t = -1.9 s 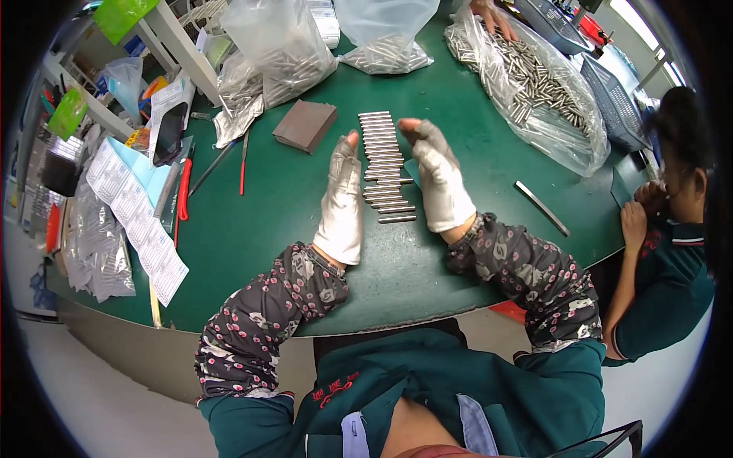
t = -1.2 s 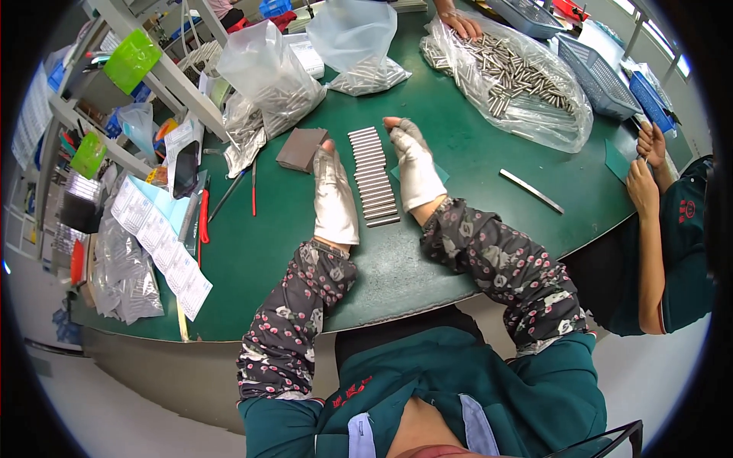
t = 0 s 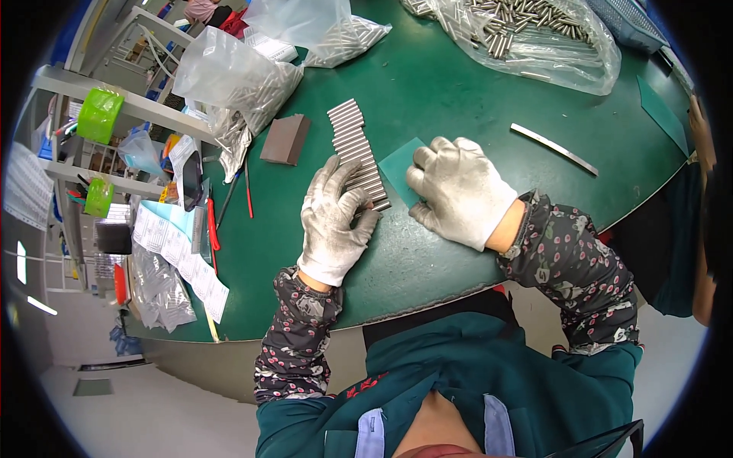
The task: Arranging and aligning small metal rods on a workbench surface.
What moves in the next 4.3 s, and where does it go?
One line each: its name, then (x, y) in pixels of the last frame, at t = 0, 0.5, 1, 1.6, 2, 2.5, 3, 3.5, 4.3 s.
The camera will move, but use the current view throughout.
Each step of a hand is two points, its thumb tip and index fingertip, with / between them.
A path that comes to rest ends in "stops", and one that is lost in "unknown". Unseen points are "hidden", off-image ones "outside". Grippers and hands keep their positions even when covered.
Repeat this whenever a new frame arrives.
green square pad: (403, 167) (400, 190) stops
flat metal scraper blade: (555, 149) (534, 136) (515, 123) (405, 202) (418, 209) stops
small metal rod: (379, 207) (379, 207) (388, 209) (395, 207) (388, 209) stops
left hand: (368, 213)/(366, 200) (370, 210)/(367, 199) (381, 214)/(376, 200) (385, 214)/(386, 203) (379, 217)/(380, 205) stops
right hand: (420, 207)/(431, 187) (527, 139)/(532, 135) (519, 134)/(518, 127) (464, 102)/(437, 172) (451, 119)/(445, 173) (436, 137)/(455, 171) (434, 138)/(452, 176) unknown

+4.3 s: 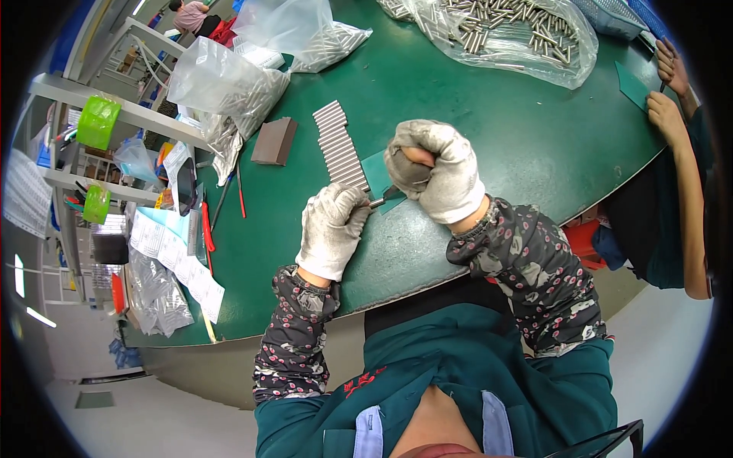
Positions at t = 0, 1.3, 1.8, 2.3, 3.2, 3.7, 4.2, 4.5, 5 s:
right hand: (410, 129)/(430, 164) (393, 139)/(418, 174) (393, 122)/(410, 163) unknown

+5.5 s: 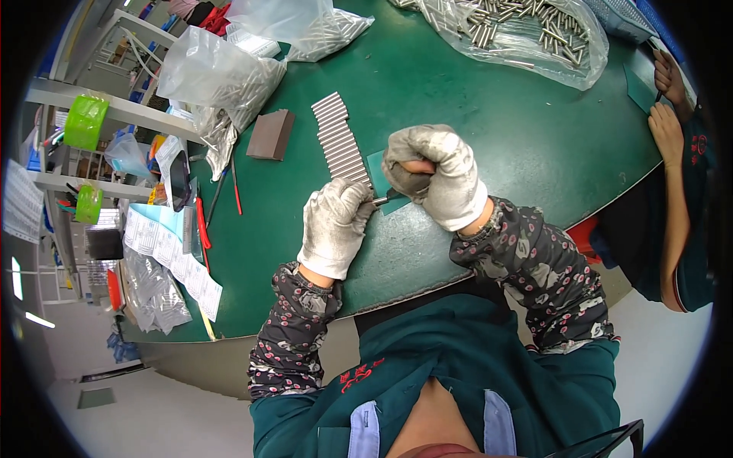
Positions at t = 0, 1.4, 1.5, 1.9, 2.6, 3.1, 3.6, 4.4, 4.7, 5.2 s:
right hand: (407, 134)/(429, 173) (417, 123)/(432, 166) (416, 123)/(431, 167) (415, 127)/(434, 170) (419, 119)/(432, 165) (418, 123)/(432, 169) (419, 122)/(433, 170) (425, 115)/(438, 164) (426, 121)/(440, 167) (414, 134)/(431, 175)

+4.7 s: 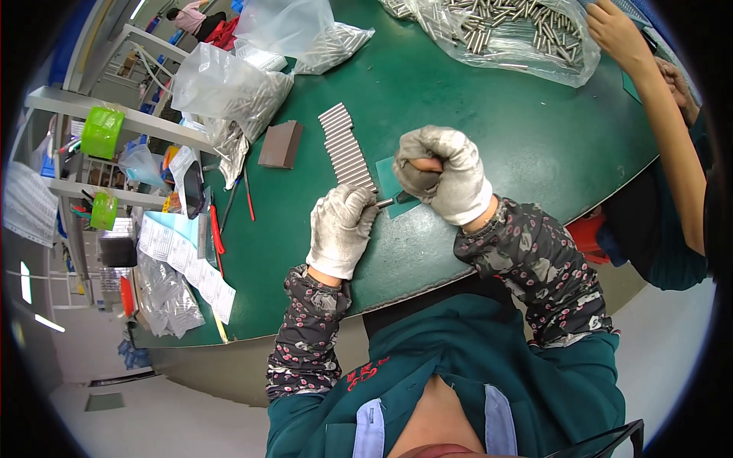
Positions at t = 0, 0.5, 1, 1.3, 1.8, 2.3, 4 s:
small metal rod: (384, 204) (383, 203) (382, 203) (384, 204) (384, 202) (384, 204) (388, 243)
right hand: (424, 126)/(440, 169) (413, 139)/(432, 176) (413, 138)/(433, 176) (403, 143)/(426, 180) (419, 132)/(436, 173) (413, 138)/(432, 177) (418, 142)/(435, 179)

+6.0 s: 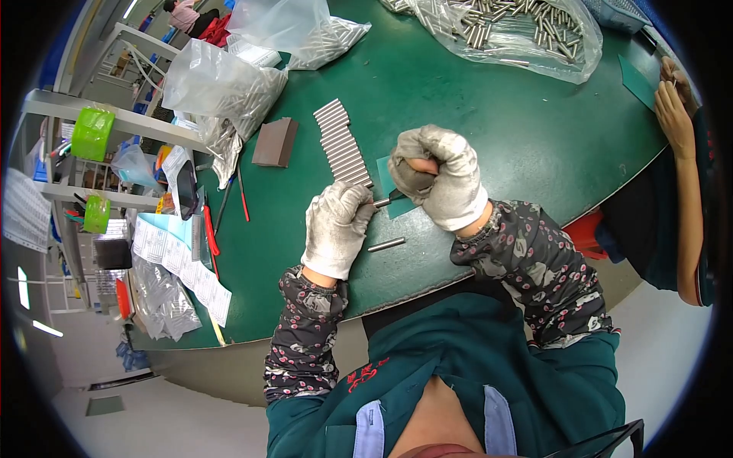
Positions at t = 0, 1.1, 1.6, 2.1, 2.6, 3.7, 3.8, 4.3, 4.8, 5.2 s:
green square pad: (392, 187) (449, 152) (386, 191) (391, 208) stops
flat metal scraper blade: (397, 194) (467, 158) (401, 194) (392, 197) (391, 196) (388, 199) (387, 199) (393, 194) stops
right hand: (424, 125)/(435, 171) (469, 102)/(452, 128) (415, 121)/(419, 171) (421, 123)/(427, 173) (414, 128)/(422, 176) (369, 173)/(371, 197) (380, 142)/(402, 185) (415, 129)/(427, 173) (415, 128)/(426, 175) (389, 148)/(411, 186)

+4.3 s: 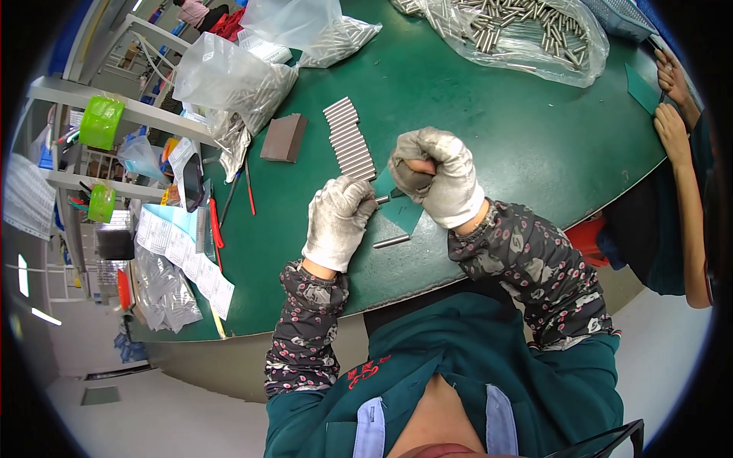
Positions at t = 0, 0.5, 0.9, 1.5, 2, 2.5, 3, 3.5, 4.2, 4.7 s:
small metal rod: (381, 200) (381, 201) (382, 203) (381, 205) (376, 244) stops
small metal rod: hidden hidden hidden hidden (362, 187) (364, 189) (380, 199) stops
left hand: (372, 205)/(369, 194) (371, 205)/(369, 193) (376, 206)/(372, 195) (371, 208)/(370, 198) (359, 196)/(354, 184) (358, 197)/(353, 186) (368, 205)/(367, 192) stops
right hand: (422, 129)/(432, 172) (422, 127)/(431, 173) (396, 145)/(416, 183) (430, 112)/(436, 160) (417, 119)/(431, 168) (416, 121)/(428, 169) (420, 125)/(430, 171) (423, 126)/(432, 174) (418, 132)/(430, 176) (423, 128)/(432, 169)

